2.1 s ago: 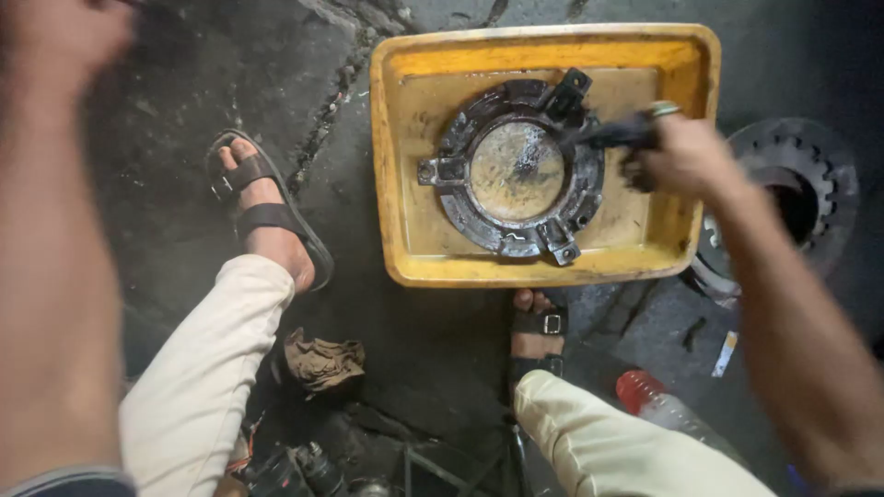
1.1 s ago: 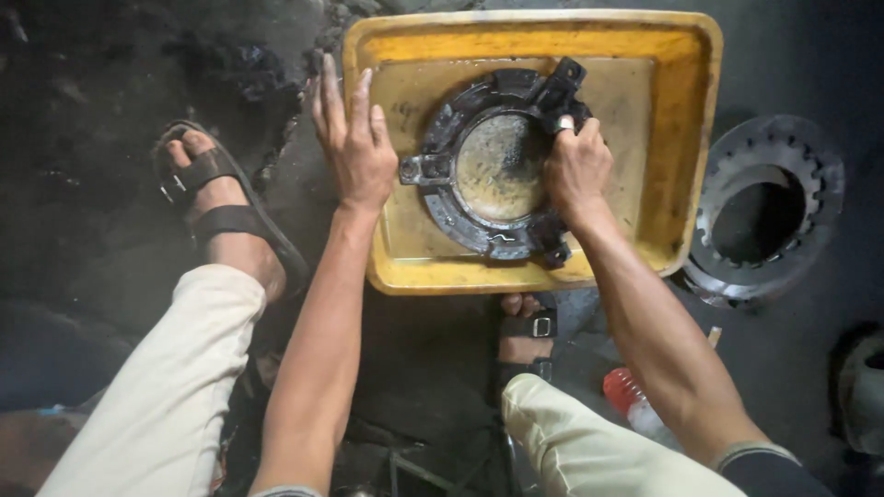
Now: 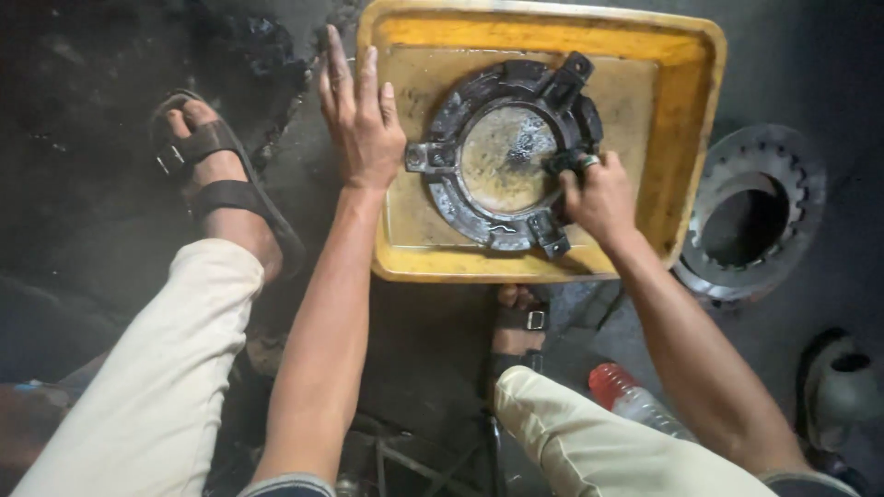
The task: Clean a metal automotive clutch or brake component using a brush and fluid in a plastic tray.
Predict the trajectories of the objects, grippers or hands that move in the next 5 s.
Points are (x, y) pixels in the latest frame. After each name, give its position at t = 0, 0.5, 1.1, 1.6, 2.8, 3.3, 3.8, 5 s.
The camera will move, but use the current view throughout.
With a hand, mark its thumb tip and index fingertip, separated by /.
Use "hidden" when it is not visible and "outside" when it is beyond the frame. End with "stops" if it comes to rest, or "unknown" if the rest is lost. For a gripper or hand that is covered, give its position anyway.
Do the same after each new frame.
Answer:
black scrubbing pad: (565, 163) (554, 215) (526, 210) (512, 215) (472, 197) (468, 201) (458, 200) (524, 232)
left hand: (391, 86)/(372, 45) (396, 74)/(369, 30) (473, 160)/(449, 105) (471, 155)/(447, 109) (439, 131)/(434, 95) (445, 138)/(439, 101) (442, 139)/(437, 103) (435, 143)/(427, 108)
right hand: (570, 175)/(581, 162) (573, 216)/(575, 206) (530, 217)/(532, 202) (520, 217)/(511, 199) (478, 219)/(462, 199) (470, 216)/(458, 189) (474, 216)/(463, 198) (544, 244)/(523, 237)

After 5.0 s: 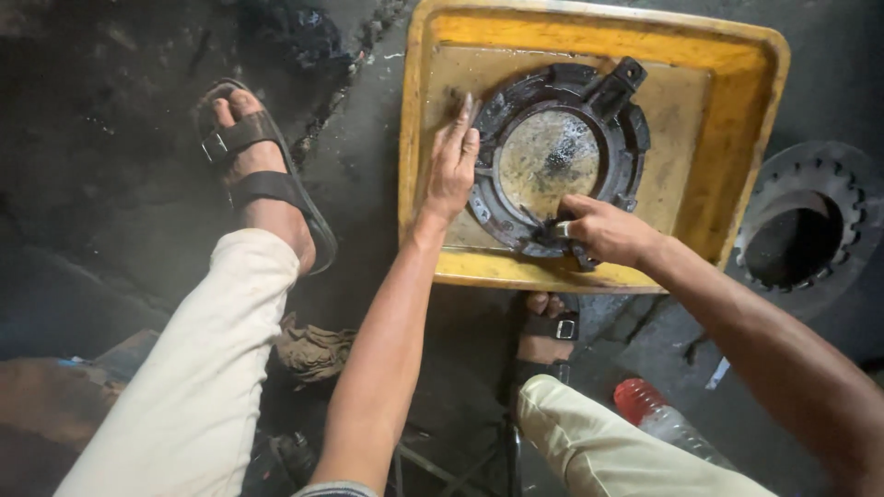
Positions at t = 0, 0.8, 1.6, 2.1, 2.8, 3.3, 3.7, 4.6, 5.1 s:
black scrubbing pad: (555, 229) (497, 226) (521, 228) (532, 226) (522, 195) (538, 199) (562, 173) (510, 152) (499, 164)
right hand: (576, 243)/(554, 234) (512, 237)/(489, 222) (535, 249)/(523, 240) (545, 244)/(546, 236) (524, 204)/(512, 193) (551, 213)/(536, 204) (571, 196)/(566, 180) (514, 162)/(507, 142) (498, 185)/(491, 164)

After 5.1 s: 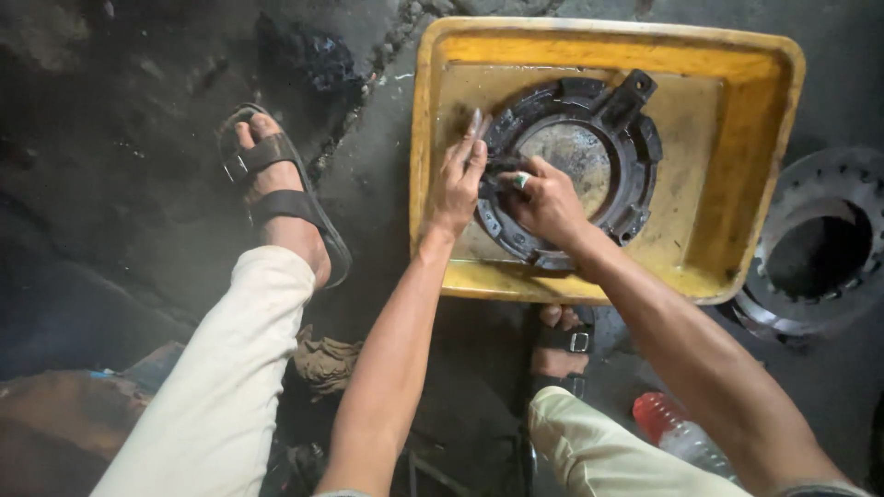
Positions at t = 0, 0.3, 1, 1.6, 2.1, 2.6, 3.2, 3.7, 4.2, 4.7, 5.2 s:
black scrubbing pad: (504, 174) (489, 176) (533, 116) (492, 157) (572, 96) (578, 93) (574, 98) (569, 102) (529, 127) (534, 118) (497, 143)
right hand: (505, 195)/(496, 175) (495, 199)/(489, 183) (543, 121)/(542, 108) (513, 157)/(508, 138) (565, 131)/(558, 106) (574, 117)/(563, 100) (576, 125)/(566, 100) (553, 132)/(544, 114) (524, 152)/(520, 128) (528, 136)/(527, 110) (505, 158)/(498, 141)

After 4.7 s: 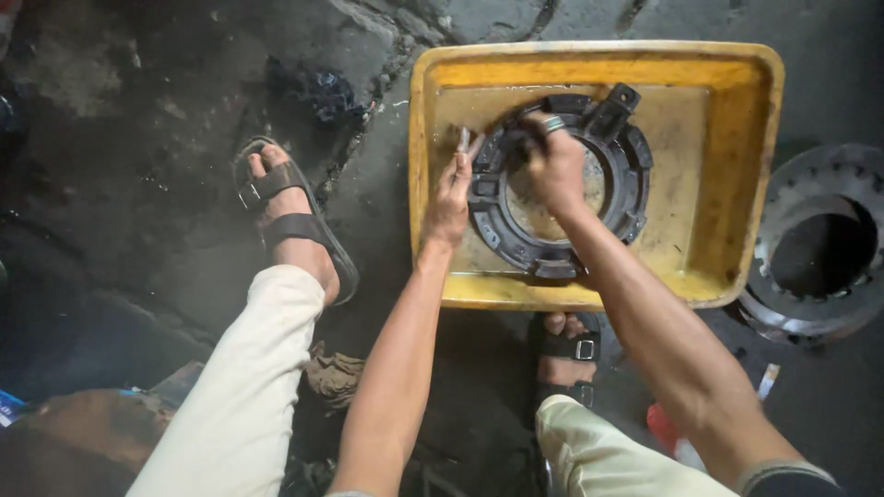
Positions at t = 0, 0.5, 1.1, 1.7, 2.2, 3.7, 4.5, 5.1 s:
metal clutch pressure plate with three lugs: (558, 186) (558, 186) (558, 186) (580, 193) (617, 243) (595, 193) (569, 199) (572, 185)
black scrubbing pad: (525, 134) (491, 160) (563, 139) (808, 253) (706, 287) (707, 242) stops
small dark piece of sandpaper: hidden hidden hidden (751, 388) (751, 388) (751, 388) (770, 384) outside
left hand: (465, 154)/(479, 137) (462, 152)/(470, 128) (515, 193)/(501, 147) (535, 251)/(550, 239) (550, 327)/(598, 287) (643, 105)/(588, 110) (580, 112)/(541, 128) (544, 149)/(533, 141)
right hand: (523, 151)/(518, 127) (502, 173)/(493, 158) (566, 149)/(563, 130) (869, 272)/(830, 230) (733, 304)/(733, 293) (733, 414)/(739, 405) (741, 390)/(772, 395) (793, 399)/(800, 395)

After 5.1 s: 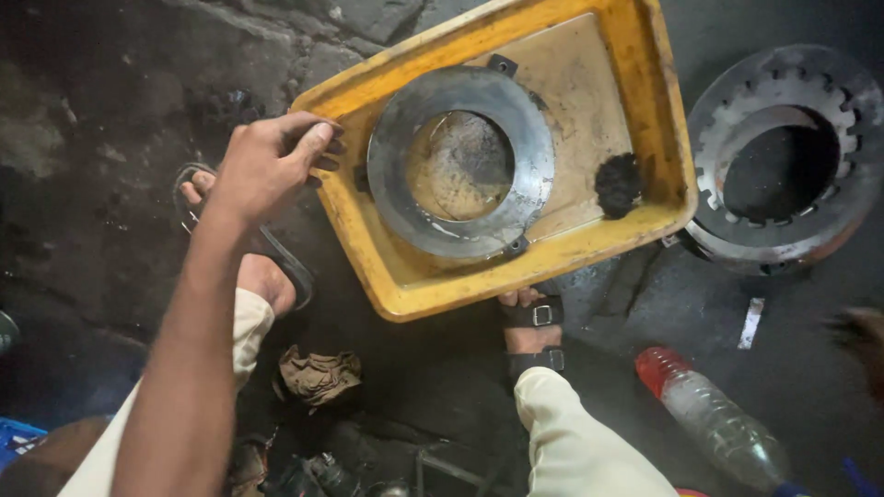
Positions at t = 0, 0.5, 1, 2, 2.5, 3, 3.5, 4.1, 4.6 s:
small dark piece of sandpaper: (849, 331) (708, 160) (435, 155) (403, 123) (397, 124) (383, 137) (403, 115) (387, 132) (391, 158)
left hand: (337, 136)/(342, 132) (359, 177)/(366, 158) (358, 182)/(355, 171) (352, 182)/(349, 172) stops
right hand: (747, 329)/(760, 324) (666, 158)/(650, 126) (465, 161)/(453, 140) (431, 129)/(416, 106) (426, 122)/(411, 105) (419, 141)/(402, 129) (413, 148)/(405, 136) (415, 154)/(394, 131) (422, 154)/(420, 145)

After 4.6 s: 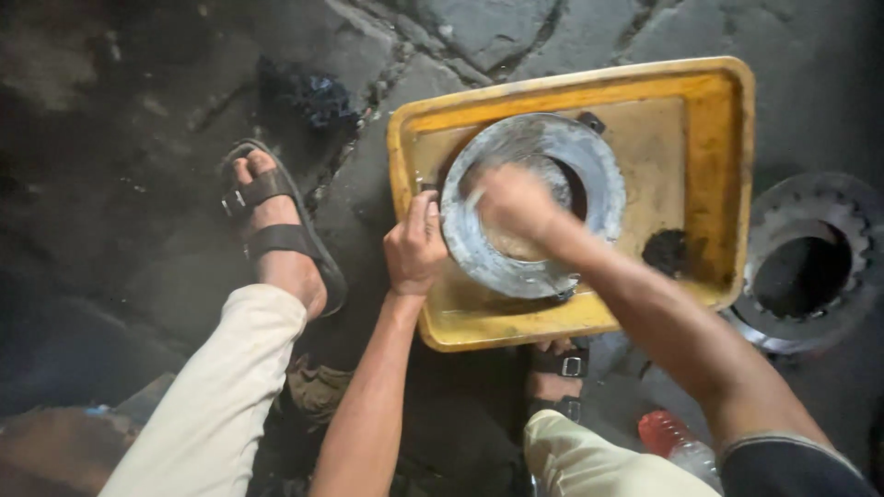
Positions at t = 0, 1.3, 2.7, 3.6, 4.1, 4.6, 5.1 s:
small dark piece of sandpaper: (474, 184) (489, 191) outside (849, 429) (805, 423) (802, 427) (807, 440)
plastic spray bottle with yellow trigger head: (688, 456) (688, 456) (745, 456) (475, 314) (405, 303) (412, 298) (422, 295)
left hand: (439, 202)/(439, 190) (435, 200)/(437, 192) outside (656, 257)/(605, 250) (534, 248)/(504, 231) (540, 247)/(507, 236) (565, 282)/(542, 257)
right hand: (498, 184)/(497, 174) (507, 190)/(501, 180) outside (872, 435)/(869, 436) (818, 423)/(822, 423) (814, 429)/(825, 426) (817, 438)/(823, 442)

